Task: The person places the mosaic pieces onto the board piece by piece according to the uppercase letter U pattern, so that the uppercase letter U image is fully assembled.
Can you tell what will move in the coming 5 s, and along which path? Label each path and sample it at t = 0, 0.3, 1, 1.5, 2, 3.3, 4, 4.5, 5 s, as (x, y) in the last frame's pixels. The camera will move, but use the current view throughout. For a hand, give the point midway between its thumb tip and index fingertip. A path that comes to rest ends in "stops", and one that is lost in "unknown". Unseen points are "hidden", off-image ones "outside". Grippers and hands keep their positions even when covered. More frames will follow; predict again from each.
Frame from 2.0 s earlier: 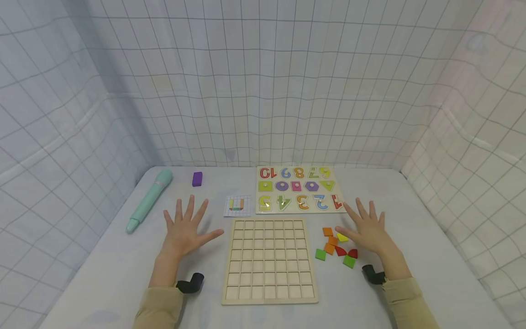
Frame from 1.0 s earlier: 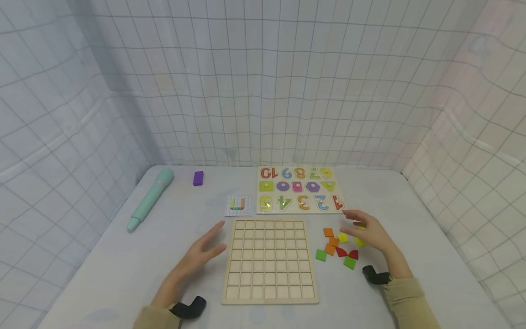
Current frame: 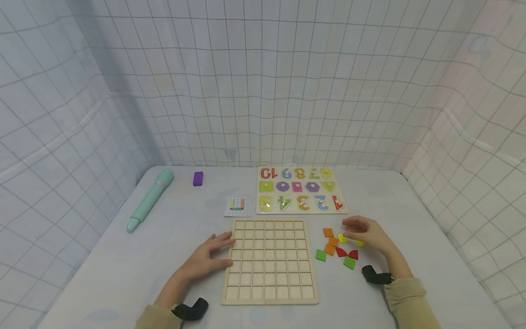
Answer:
yellow square mosaic tile: (343, 239) (343, 239) (342, 237) (343, 237) (342, 236) (341, 230) (320, 214) (284, 210) (258, 214)
right hand: (334, 228) (333, 230) (333, 234) (332, 236) (332, 236) (332, 228) (311, 214) (277, 210) (250, 213)

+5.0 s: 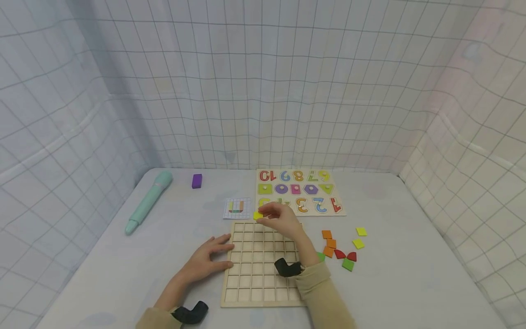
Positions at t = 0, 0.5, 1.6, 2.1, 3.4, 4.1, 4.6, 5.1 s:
yellow square mosaic tile: (258, 216) (248, 225) (248, 234) stops
right hand: (250, 215) (239, 225) (239, 234) (238, 235) (284, 218) (314, 208) (326, 207) (333, 208)

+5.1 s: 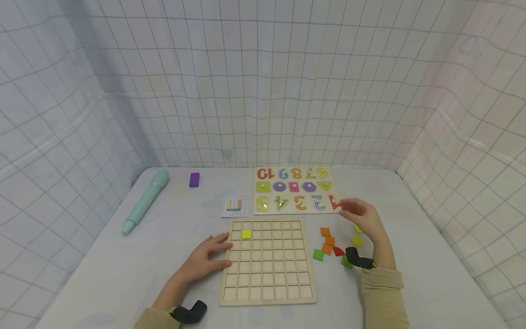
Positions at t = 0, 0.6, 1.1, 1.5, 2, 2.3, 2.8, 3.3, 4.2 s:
right hand: (331, 206) (337, 209) (341, 212) (344, 213) (346, 215) (347, 217) (349, 219) (350, 222) (350, 226)

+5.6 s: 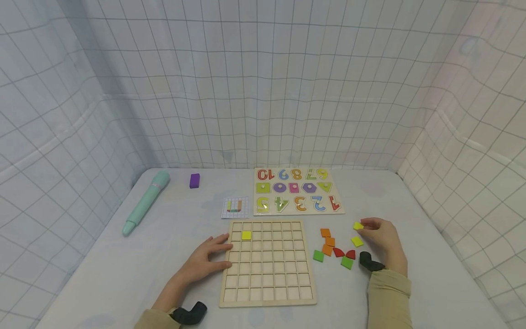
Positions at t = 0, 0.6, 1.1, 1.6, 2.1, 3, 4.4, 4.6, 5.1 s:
yellow square mosaic tile: (358, 226) (348, 216) (336, 207) (317, 205) (293, 207) (257, 226) (246, 246) stops
right hand: (351, 226) (339, 215) (329, 208) (309, 205) (284, 208) (248, 227) (238, 245) stops

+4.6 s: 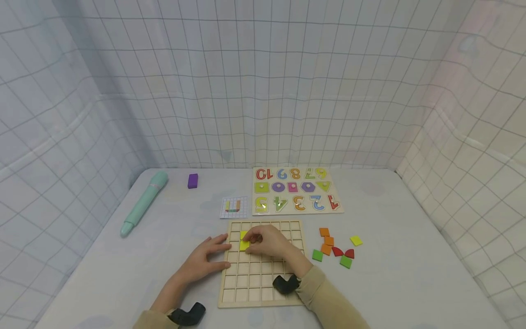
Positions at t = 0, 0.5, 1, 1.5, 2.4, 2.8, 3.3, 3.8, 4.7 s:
right hand: (236, 246) (235, 245) (236, 244) (237, 244) (239, 244) (243, 240) (272, 215) (314, 205) (346, 215)

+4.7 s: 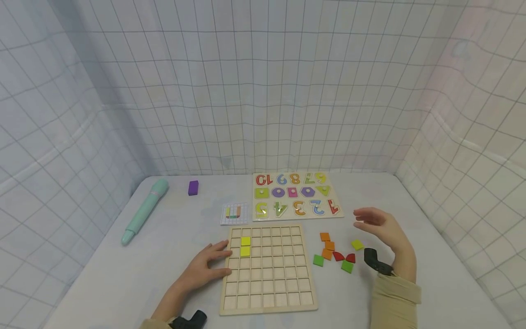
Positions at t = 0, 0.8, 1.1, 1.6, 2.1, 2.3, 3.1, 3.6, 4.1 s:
right hand: (346, 218) (348, 230) (350, 233) (351, 236) (349, 239) stops

